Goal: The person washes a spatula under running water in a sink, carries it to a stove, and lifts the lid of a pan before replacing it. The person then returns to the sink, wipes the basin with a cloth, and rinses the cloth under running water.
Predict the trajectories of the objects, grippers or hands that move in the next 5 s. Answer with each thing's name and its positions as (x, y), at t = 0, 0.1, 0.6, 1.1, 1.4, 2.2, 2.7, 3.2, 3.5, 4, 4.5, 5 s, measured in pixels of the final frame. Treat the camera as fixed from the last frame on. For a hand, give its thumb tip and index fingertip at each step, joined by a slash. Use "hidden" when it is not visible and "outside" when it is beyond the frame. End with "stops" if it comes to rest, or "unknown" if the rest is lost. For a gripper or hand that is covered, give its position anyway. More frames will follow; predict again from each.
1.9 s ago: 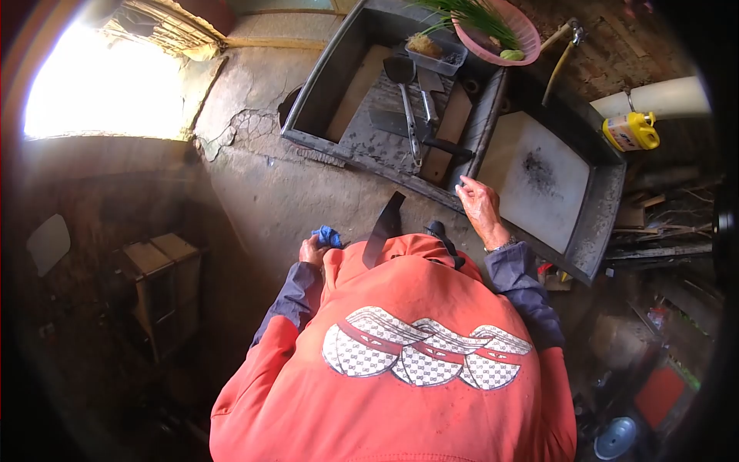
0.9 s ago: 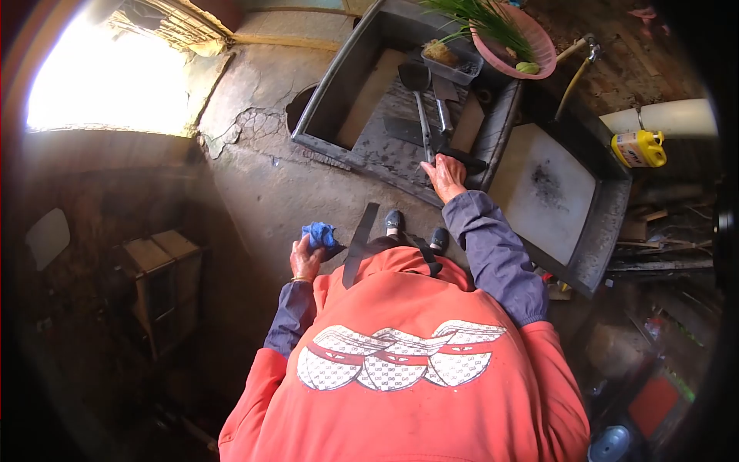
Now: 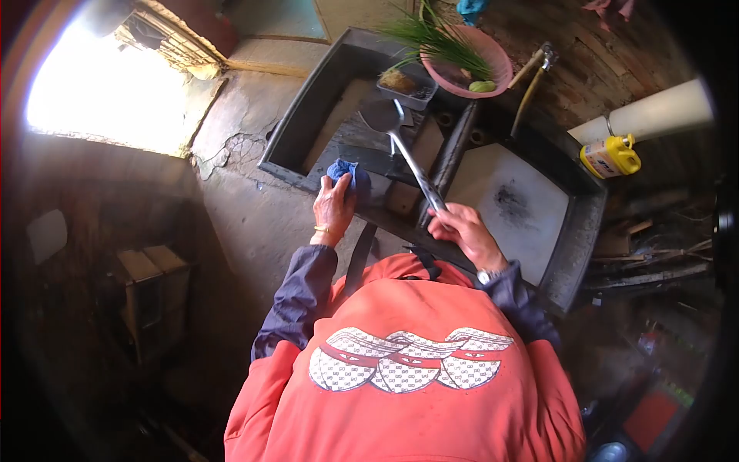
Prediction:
long-handled metal spatula: (404, 152) (451, 166) (534, 209) (525, 177) (525, 167) (515, 159) (513, 162) (505, 160) (510, 155) (511, 158) (531, 171) (532, 164)
left hand: (351, 196)/(348, 174) (361, 190)/(361, 172) (399, 188)/(385, 164) (486, 208)/(472, 200) (517, 192)/(514, 200) (495, 195)/(497, 195) (489, 200)/(488, 196) (468, 189)/(470, 178) (480, 175)/(480, 165) (475, 182)/(476, 169) (480, 198)/(489, 181) (480, 195)/(492, 175)
right hand: (442, 210)/(433, 214) (479, 236)/(470, 239) (532, 246)/(523, 246) (523, 206)/(514, 206) (522, 204)/(511, 205) (547, 61)/(553, 70) (563, 68)/(566, 73) (563, 69)/(565, 73) (564, 68)/(567, 75) (550, 66)/(555, 72) (549, 65)/(552, 74) (524, 191)/(525, 174)

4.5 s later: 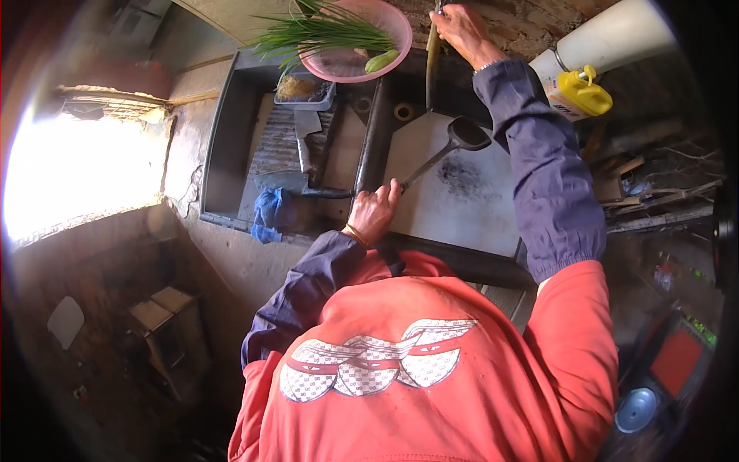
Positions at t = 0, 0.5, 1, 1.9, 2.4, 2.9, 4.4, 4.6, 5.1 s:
long-handled metal spatula: (436, 158) (430, 153) (435, 162) (404, 158) (403, 161) (402, 173) (439, 187) (432, 185) (431, 182)
left hand: (387, 203)/(393, 181) (381, 203)/(388, 177) (383, 208)/(389, 185) (356, 210)/(358, 190) (351, 212)/(354, 192) (349, 226)/(354, 207) (409, 156)/(414, 152) (401, 149)/(403, 155) (400, 128)/(392, 122)
right hand: (434, 10)/(447, 19) (430, 188)/(425, 167) (446, 176)/(439, 161) (471, 146)/(472, 141) (459, 132)/(459, 130) (456, 138)/(452, 136) (448, 142)/(438, 135) (435, 142)/(426, 135) (415, 141)/(416, 142)

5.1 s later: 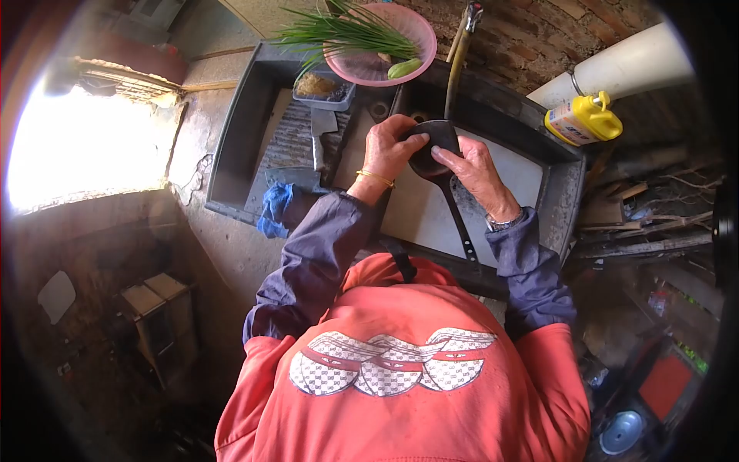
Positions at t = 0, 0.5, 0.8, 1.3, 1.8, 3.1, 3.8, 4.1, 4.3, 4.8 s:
long-handled metal spatula: (447, 191) (451, 207) (453, 214) (462, 200) (458, 159) (425, 152) (426, 158) (427, 158) (436, 166) (448, 145)
left hand: (422, 135)/(414, 128) (424, 145)/(424, 150) (429, 154)/(430, 158) (411, 143)/(414, 159) (442, 183)/(437, 195) (423, 171)/(429, 179) (421, 178)/(425, 189) (426, 172)/(429, 184) (436, 173)/(438, 187) (436, 165)/(438, 180)
right hand: (437, 149)/(436, 151) (442, 167)/(447, 173) (444, 175)/(452, 183) (466, 155)/(466, 165) (490, 133)/(486, 135) (492, 26)/(498, 30) (448, 126)/(442, 129) (444, 127)/(440, 131) (448, 139)/(448, 141) (435, 140)/(432, 143)

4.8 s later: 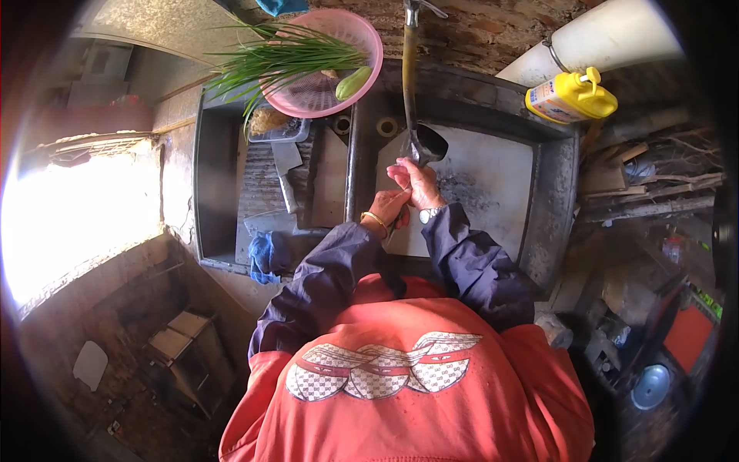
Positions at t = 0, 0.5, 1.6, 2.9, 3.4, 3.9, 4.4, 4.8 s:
long-handled metal spatula: (418, 163) (408, 165) (409, 186) (436, 200) (431, 192) (458, 225) (465, 225) (406, 248)
chrome faucet lever: (430, 7) (430, 7) (430, 7) (430, 7) (430, 7) outside (413, 5) (413, 5)
left hand: (409, 190)/(414, 205) (402, 192)/(397, 188) (410, 219)/(411, 229) (408, 159)/(409, 172) (394, 149)/(388, 145) (431, 33)/(442, 5) (361, 140)/(364, 99) (268, 339)/(259, 338)
right hand: (403, 159)/(401, 162) (404, 141)/(400, 154) (430, 140)/(428, 158) (429, 193)/(422, 194) (422, 182)/(422, 191) (457, 230)/(455, 239) (461, 241)/(460, 247) (407, 257)/(408, 265)

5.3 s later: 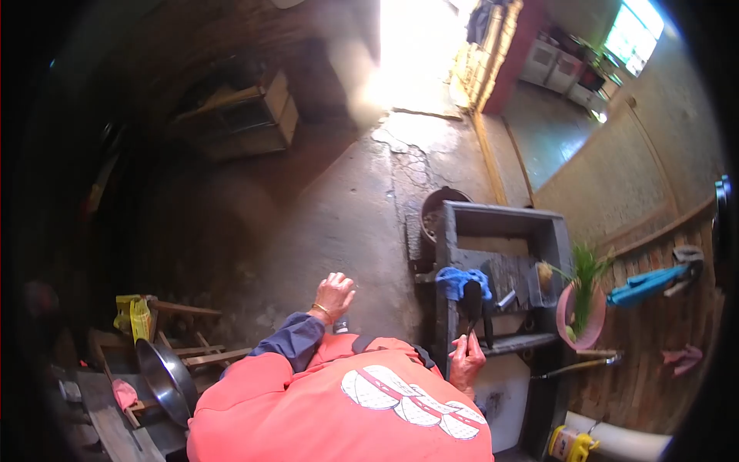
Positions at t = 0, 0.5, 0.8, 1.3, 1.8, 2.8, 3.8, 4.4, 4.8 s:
long-handled metal spatula: (470, 327) (398, 283) (376, 255) (341, 188) (234, 146) (157, 115) (124, 115) (123, 102) (118, 103)
left hand: (355, 293)/(351, 286) (245, 281)/(241, 279) (234, 275)/(232, 275) (214, 227)/(212, 228) (181, 214)/(179, 217) (141, 136)/(142, 140) (122, 115)/(125, 114) (109, 121)/(108, 123) (110, 121)/(109, 120)
right hand: (465, 337)/(463, 331) (387, 287)/(387, 289) (367, 258)/(367, 265) (334, 187)/(337, 191) (230, 146)/(233, 149) (154, 113)/(156, 116) (127, 110)/(127, 113) (124, 100)/(125, 102) (118, 103)/(119, 105)

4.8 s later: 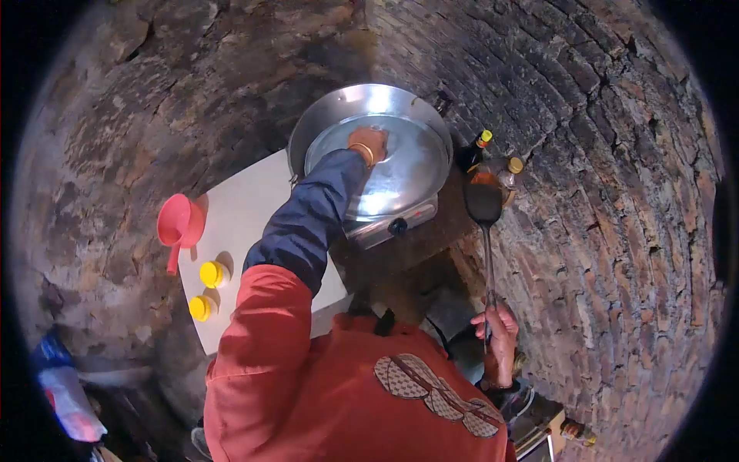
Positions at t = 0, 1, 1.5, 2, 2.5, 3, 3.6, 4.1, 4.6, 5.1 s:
long-handled metal spatula: (487, 248) (379, 155) (373, 200) (379, 208) hidden hidden hidden hidden hidden hidden
round metal wok lid with black knob: (379, 162) (267, 115) (306, 122) (370, 125) (385, 153) (405, 191) (472, 370) hidden hidden hidden
left hand: (383, 148)/(382, 135) (242, 105)/(242, 92) (291, 116)/(295, 100) (361, 124)/(368, 112) (372, 143)/(379, 134) (387, 147)/(390, 129) (468, 438)/(476, 438) (467, 446)/(470, 445) outside outside
right hand: (492, 306)/(483, 301) (382, 171)/(376, 181) (369, 180)/(369, 188) (451, 250)/(458, 243) (443, 385)/(435, 389) (418, 441)/(411, 439) (347, 454)/(345, 449) (343, 451)/(343, 445) outside outside

